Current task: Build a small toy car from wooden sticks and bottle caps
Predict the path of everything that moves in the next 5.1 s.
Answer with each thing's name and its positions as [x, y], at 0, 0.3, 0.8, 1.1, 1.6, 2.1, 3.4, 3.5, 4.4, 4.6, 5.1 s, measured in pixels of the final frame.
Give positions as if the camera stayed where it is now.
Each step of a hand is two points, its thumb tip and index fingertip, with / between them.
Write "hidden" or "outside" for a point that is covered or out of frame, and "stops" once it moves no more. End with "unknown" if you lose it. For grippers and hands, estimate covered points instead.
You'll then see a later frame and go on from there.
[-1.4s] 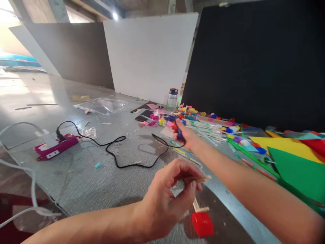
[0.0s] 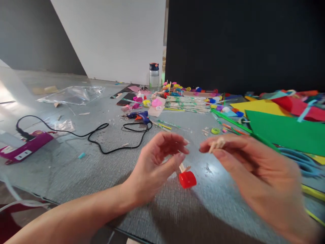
small bundle of wooden sticks: [217, 144] [230, 165] [220, 175] [215, 180] [210, 179] [210, 178] [209, 173] [208, 173] [206, 172] stops
stick car frame with red and green bottle caps: [185, 174] [185, 174] [194, 178] [196, 177] [195, 177] [193, 176] [194, 174] stops
left hand: [189, 154]/[186, 143] [184, 176]/[193, 164] [194, 177]/[197, 178] [196, 177]/[198, 175] [195, 176]/[197, 176] [193, 174]/[198, 174] [192, 173]/[199, 172] [192, 172]/[198, 171] stops
right hand: [213, 152]/[210, 152] [229, 170]/[225, 164] unknown

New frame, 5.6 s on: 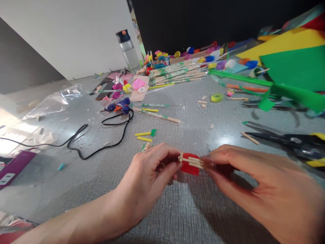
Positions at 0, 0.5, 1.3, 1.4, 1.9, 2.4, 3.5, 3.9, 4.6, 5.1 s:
small bundle of wooden sticks: [196, 163] [197, 162] [195, 163] [196, 162] [194, 157] stops
stick car frame with red and green bottle caps: [183, 162] [183, 161] [183, 162] [183, 162] [178, 156] stops
left hand: [178, 162]/[185, 164] [178, 162]/[185, 164] [177, 164]/[184, 167] [177, 163]/[184, 165] [183, 167]/[187, 152] [175, 161]/[181, 163] [176, 159]/[182, 164] [175, 159]/[181, 166] [177, 160]/[181, 162] [177, 161]/[181, 163]
right hand: [215, 165]/[212, 174] [208, 165]/[204, 170] [206, 164]/[203, 172] [207, 166]/[206, 175] [205, 163]/[201, 159] [206, 160]/[202, 167] [206, 160]/[199, 165] [205, 158]/[199, 165] [205, 165]/[200, 165] [203, 162]/[202, 168]

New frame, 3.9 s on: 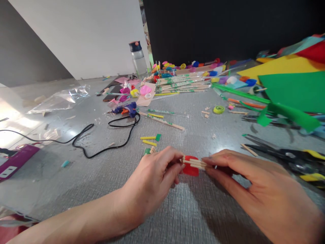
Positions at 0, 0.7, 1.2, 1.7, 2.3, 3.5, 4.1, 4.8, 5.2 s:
small bundle of wooden sticks: [198, 163] [198, 163] [197, 163] [197, 163] [195, 159] [200, 160] hidden hidden [214, 162]
stick car frame with red and green bottle caps: [185, 163] [185, 163] [184, 163] [184, 163] [179, 158] [172, 161] [178, 165] [179, 164] [181, 163]
left hand: [180, 164]/[185, 171] [182, 164]/[186, 166] [182, 165]/[186, 168] [180, 164]/[185, 170] [183, 172]/[189, 157] [159, 163]/[162, 155] [164, 169]/[167, 163] [168, 168]/[168, 166] [166, 170]/[171, 157]
right hand: [209, 164]/[204, 170] [209, 171]/[205, 171] [207, 168]/[206, 173] [209, 168]/[208, 178] [205, 165]/[198, 161] [207, 164]/[204, 162] unknown

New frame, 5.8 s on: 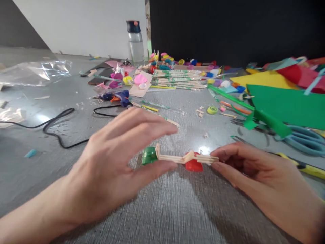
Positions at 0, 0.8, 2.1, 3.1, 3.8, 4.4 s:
small bundle of wooden sticks: [206, 159] [202, 164] [200, 165] stops
stick car frame with red and green bottle caps: [174, 159] [189, 165] [188, 166] stops
left hand: [180, 159]/[181, 133] [188, 165]/[193, 168] [186, 165]/[190, 170] [186, 165]/[191, 167] [186, 164]/[193, 166] [184, 164]/[189, 167]
right hand: [210, 162]/[210, 161] [206, 160]/[210, 175] [205, 161]/[213, 178] [204, 160]/[210, 176] [206, 154]/[204, 172] [204, 163]/[210, 178]

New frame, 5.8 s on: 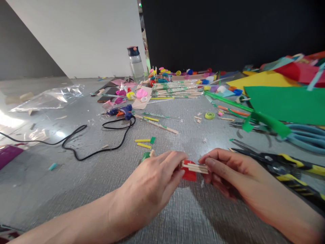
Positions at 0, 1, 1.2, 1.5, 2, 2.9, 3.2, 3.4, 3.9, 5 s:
left hand: [182, 171]/[189, 168] [180, 170]/[190, 168] [181, 170]/[190, 169] [182, 171]/[190, 173] [181, 170]/[189, 174] [176, 172]/[185, 155] [164, 163]/[174, 150] [178, 172]/[182, 160] [185, 178]/[191, 167] [180, 171]/[186, 172]
right hand: [201, 158]/[202, 174] [197, 166]/[199, 177] [199, 167]/[200, 179] [199, 169]/[199, 180] [198, 168]/[199, 180] [202, 162]/[199, 171] [202, 160]/[206, 180] [198, 166]/[199, 174] [198, 176]/[196, 178] [196, 174]/[200, 186]

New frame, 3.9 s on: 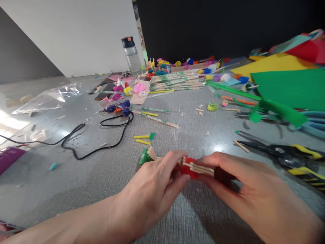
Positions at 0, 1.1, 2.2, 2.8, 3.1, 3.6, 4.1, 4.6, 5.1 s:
left hand: [186, 175]/[192, 163] [180, 168]/[187, 169] [179, 168]/[185, 172] [180, 168]/[185, 172] [180, 169]/[184, 173] [180, 168]/[184, 172] [180, 167]/[183, 173] [182, 169]/[187, 168] [180, 172]/[187, 151]
right hand: [200, 173]/[197, 175] [198, 170]/[203, 183] [197, 169]/[204, 182] [199, 169]/[203, 182] [197, 168]/[202, 180] [198, 169]/[204, 182] [196, 169]/[200, 180] [196, 170]/[194, 169] [201, 169]/[199, 170]

